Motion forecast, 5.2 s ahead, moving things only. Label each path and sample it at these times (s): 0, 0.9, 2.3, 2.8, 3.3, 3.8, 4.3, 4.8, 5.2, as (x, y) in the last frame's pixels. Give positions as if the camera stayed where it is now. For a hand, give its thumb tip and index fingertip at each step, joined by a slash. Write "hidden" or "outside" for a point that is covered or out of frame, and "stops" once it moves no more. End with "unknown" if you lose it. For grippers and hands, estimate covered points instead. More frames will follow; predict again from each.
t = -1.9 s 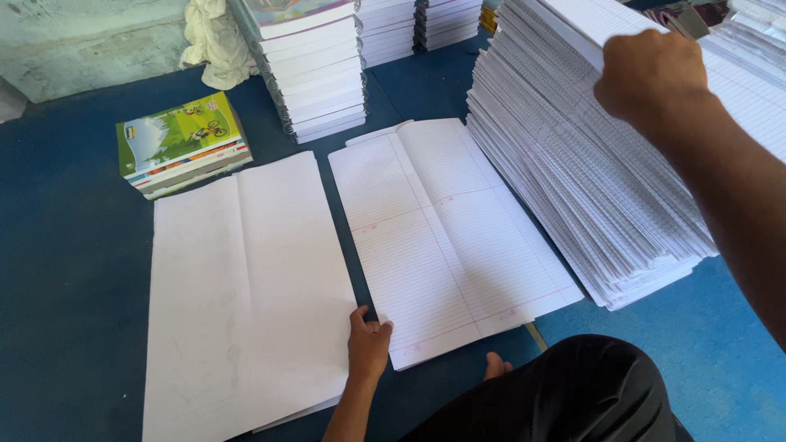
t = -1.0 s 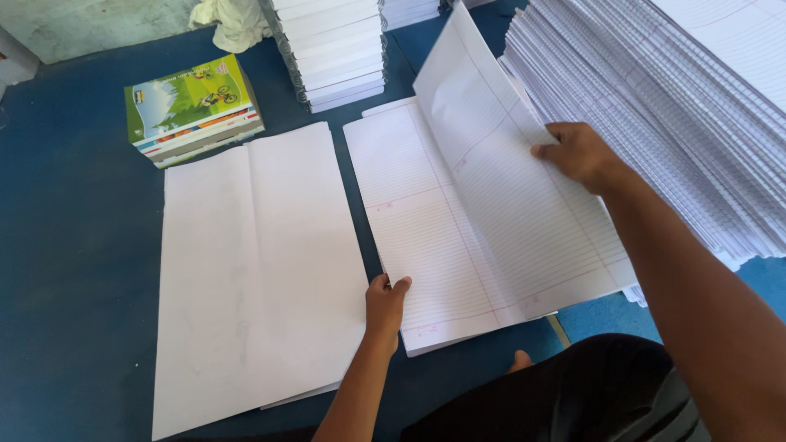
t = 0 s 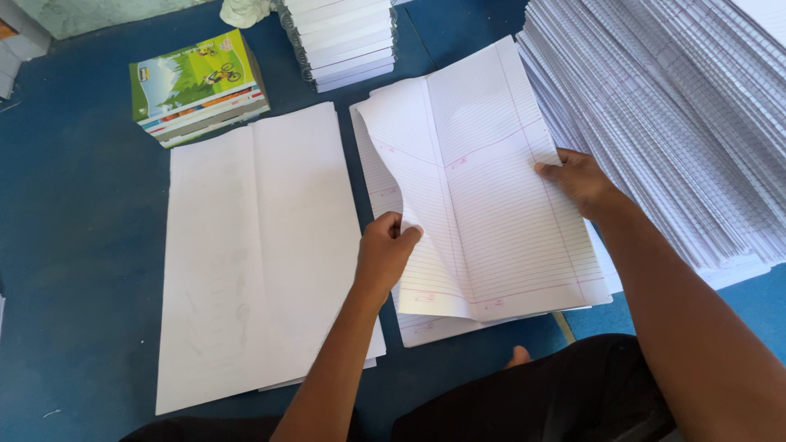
bundle of ruled paper sheets: (479, 196) (499, 196) (503, 194) (484, 198) (474, 201) (465, 209) (379, 209) (308, 244) (308, 252)
white sheet printed with picture puzzles: (262, 246) (262, 246) (262, 246) (262, 246) (262, 246) (262, 246) (262, 246) (262, 246) (237, 255)
left hand: (420, 229)/(417, 235) (458, 232)/(450, 224) (456, 232)/(437, 225) (447, 238)/(451, 237) (432, 238)/(435, 235) (410, 254)/(413, 255) (215, 303)/(210, 300) (248, 340)/(177, 322) (249, 338)/(185, 323)
right hand: (537, 165)/(539, 164) (539, 173)/(540, 176) (530, 189)/(539, 188) (508, 196)/(520, 196) (498, 191)/(515, 202) (488, 204)/(498, 196) (403, 213)/(411, 205) (336, 246)/(344, 238) (337, 253)/(347, 246)

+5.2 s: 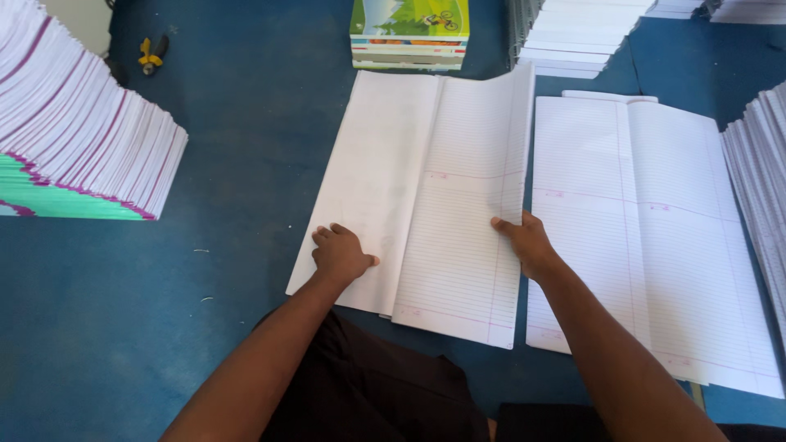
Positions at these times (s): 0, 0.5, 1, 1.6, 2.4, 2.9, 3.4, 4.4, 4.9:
white sheet printed with picture puzzles: (375, 187) (384, 188) (382, 187) (391, 189) (433, 186) (475, 195) (475, 198) (487, 189) (487, 201)
left hand: (378, 261)/(330, 224) (373, 252)/(359, 242) (353, 208)/(337, 209) (379, 231)/(343, 224) (436, 203)/(438, 203) (422, 228)/(424, 215) (434, 227)/(416, 210) (443, 206)/(450, 212) (452, 225)/(445, 221)
right hand: (496, 221)/(499, 219) (490, 222)/(494, 220) (490, 222)/(494, 222) (494, 224)/(498, 223) (498, 217)/(502, 217) (506, 208)/(501, 211) (507, 213)/(505, 211) (559, 173)/(518, 210) (516, 210)/(517, 206)

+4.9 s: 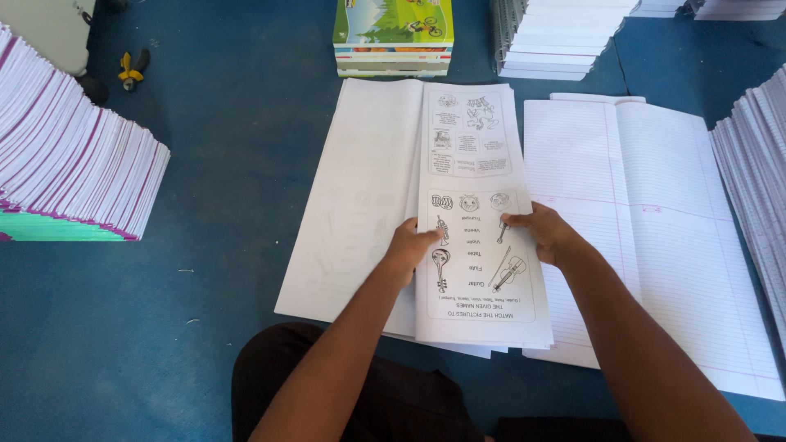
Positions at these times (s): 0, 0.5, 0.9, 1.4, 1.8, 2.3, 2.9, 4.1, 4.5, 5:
white sheet printed with picture puzzles: (475, 206) (484, 152) (490, 99) (486, 93) (486, 108) (483, 105) (482, 105) (230, 165) (227, 196) (230, 196)
left hand: (439, 235)/(433, 229) (439, 167)/(441, 164) (436, 108)/(443, 98) (425, 118)/(430, 111) (429, 140)/(432, 129) (428, 139)/(432, 133) (420, 142)/(425, 131) (175, 180)/(179, 166) (185, 202)/(187, 189) (194, 203)/(180, 188)
right hand: (503, 216)/(504, 212) (516, 193)/(515, 179) (531, 131)/(536, 99) (533, 111)/(548, 71) (536, 125)/(545, 86) (530, 127)/(538, 97) (530, 121)/(539, 90) (267, 177)/(271, 170) (270, 212)/(276, 188) (270, 212)/(275, 202)

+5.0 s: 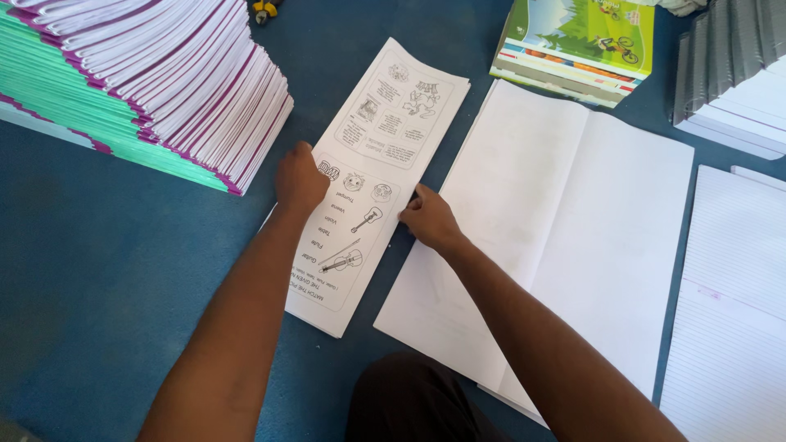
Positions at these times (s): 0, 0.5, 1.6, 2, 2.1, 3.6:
left hand: (317, 174)/(308, 153) (338, 181)/(326, 158) (512, 269)/(507, 250) (604, 323)/(602, 304) (644, 345)/(639, 327) (727, 390)/(697, 392)
right hand: (403, 214)/(406, 202) (398, 211)/(407, 199) (542, 294)/(540, 271) (669, 369)/(669, 346) (690, 413)/(695, 379) outside

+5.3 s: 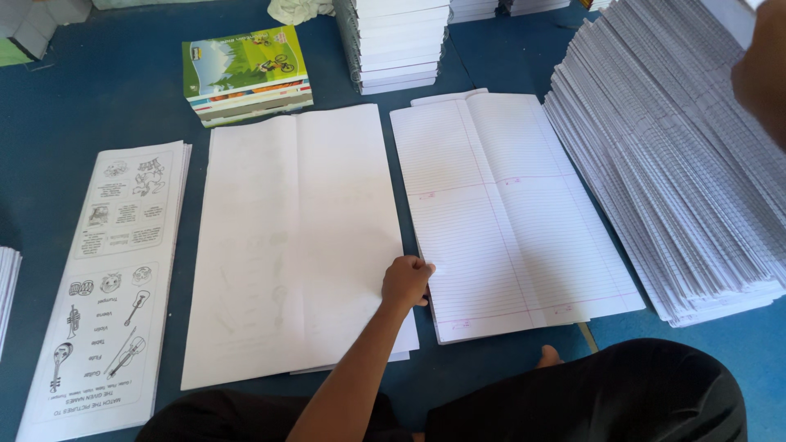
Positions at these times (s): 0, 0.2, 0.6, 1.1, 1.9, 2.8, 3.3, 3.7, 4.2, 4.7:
bundle of ruled paper sheets: (749, 25) (675, 75) (565, 151) (524, 209) (517, 212) (537, 206) (546, 206) (541, 207) (538, 209) (534, 208)
left hand: (432, 266)/(429, 275) (433, 266)/(429, 275) (431, 260)/(429, 266) (427, 262)/(425, 270) (423, 263)/(420, 270) (512, 217)/(509, 227) (570, 232)/(562, 242) (573, 242)/(567, 251) (576, 246)/(569, 257) (488, 246)/(472, 241)

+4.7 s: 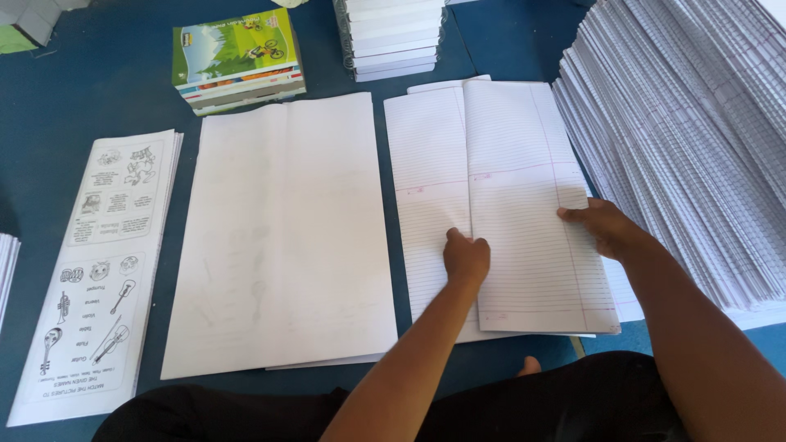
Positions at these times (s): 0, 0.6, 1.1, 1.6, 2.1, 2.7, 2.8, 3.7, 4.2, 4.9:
bundle of ruled paper sheets: (531, 203) (511, 203) (516, 201) (506, 204) (451, 188) (353, 225) (347, 227) stops
large white sheet with faint print: (282, 227) (282, 227) (282, 227) (282, 227) (282, 227) (282, 227) (258, 234) (269, 239) stops
left hand: (480, 242)/(465, 236) (482, 242)/(478, 234) (478, 243)/(471, 235) (450, 247)/(446, 245) (285, 260)/(282, 260) (256, 312)/(192, 282) (257, 312)/(195, 282) (231, 285)/(227, 291) (227, 285)/(222, 279) (213, 267)/(231, 253)
right hand: (560, 211)/(567, 210) (535, 217)/(552, 215) (546, 203)/(559, 217) (533, 208)/(543, 205) (474, 200)/(484, 196) (378, 238)/(388, 233) (373, 242)/(384, 237) (369, 243)/(379, 238) (365, 237)/(377, 232) (362, 237)/(375, 232)

